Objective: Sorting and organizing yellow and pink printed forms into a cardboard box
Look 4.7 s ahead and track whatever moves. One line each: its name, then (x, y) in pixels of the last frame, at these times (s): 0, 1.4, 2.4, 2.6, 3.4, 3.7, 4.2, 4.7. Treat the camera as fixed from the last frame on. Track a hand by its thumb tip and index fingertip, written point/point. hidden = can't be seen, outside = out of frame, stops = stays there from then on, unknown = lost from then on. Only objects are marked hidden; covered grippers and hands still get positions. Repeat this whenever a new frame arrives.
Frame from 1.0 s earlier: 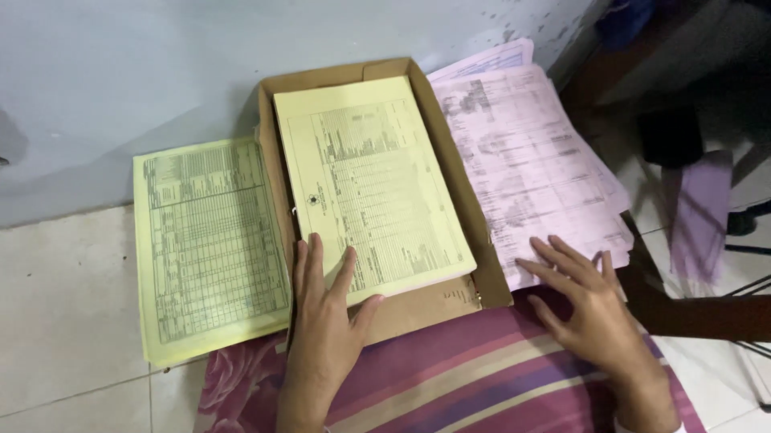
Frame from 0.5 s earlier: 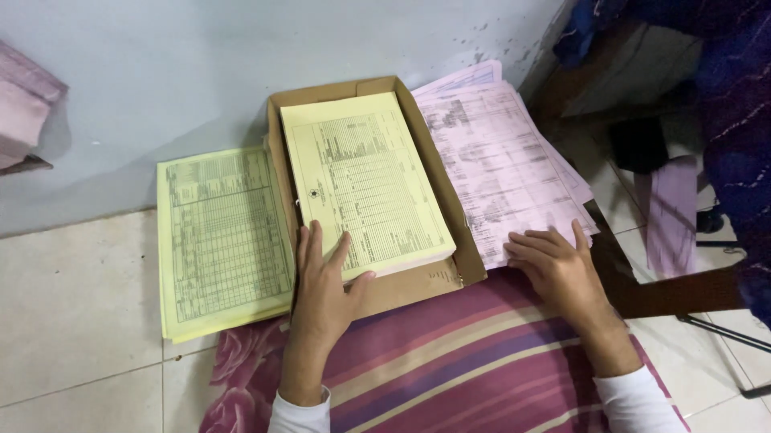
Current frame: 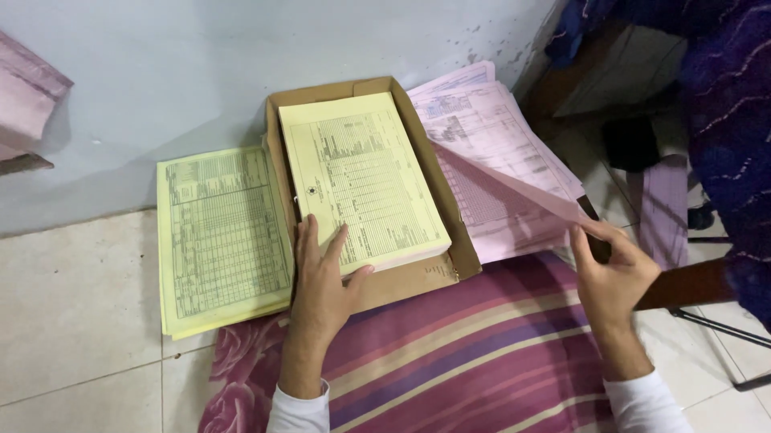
pink form with dark smudged print: (500, 159) (376, 220) (368, 194) stops
yellow form with printed table: (225, 236) (225, 236) (225, 236) (225, 236) (225, 236) (225, 236) (224, 243) (295, 215)
left hand: (368, 267)/(343, 222) (369, 269)/(317, 242) (381, 289)/(359, 252) (378, 285)/(361, 256) (311, 294)/(257, 251) (309, 307)/(261, 257) (227, 307)/(235, 266) (374, 282)/(369, 261)
right hand: (576, 222)/(580, 221) (441, 279)/(439, 280) (439, 281)/(425, 229) (445, 278)/(427, 228) (429, 277)/(439, 245) (430, 259)/(443, 212) (432, 253)/(436, 225) (423, 267)/(423, 214)

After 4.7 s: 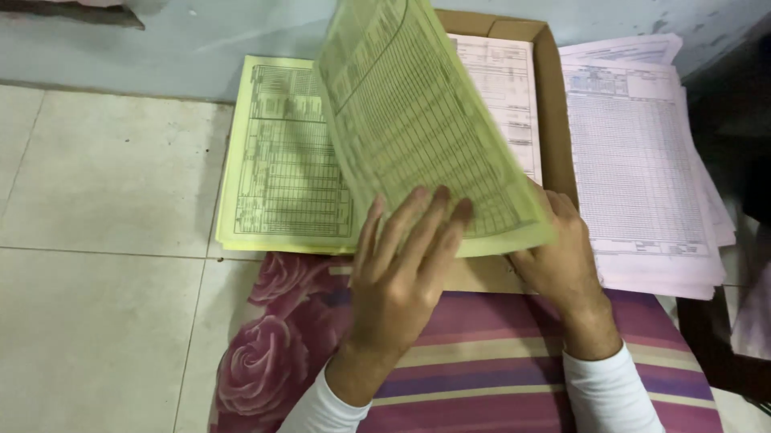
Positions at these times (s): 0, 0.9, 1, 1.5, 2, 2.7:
yellow form with printed table: (419, 135) (457, 145) (454, 146) (459, 144) (464, 147) (463, 179)
left hand: (451, 230)/(460, 207) (435, 271)/(426, 221) (438, 272)/(422, 211) (433, 257)/(423, 203) (435, 258)/(421, 214) (444, 276)/(421, 234)
right hand: (497, 229)/(516, 175) (523, 260)/(524, 207) (506, 271)/(515, 212) (496, 268)/(513, 210) (489, 267)/(509, 228) (461, 278)/(475, 252)

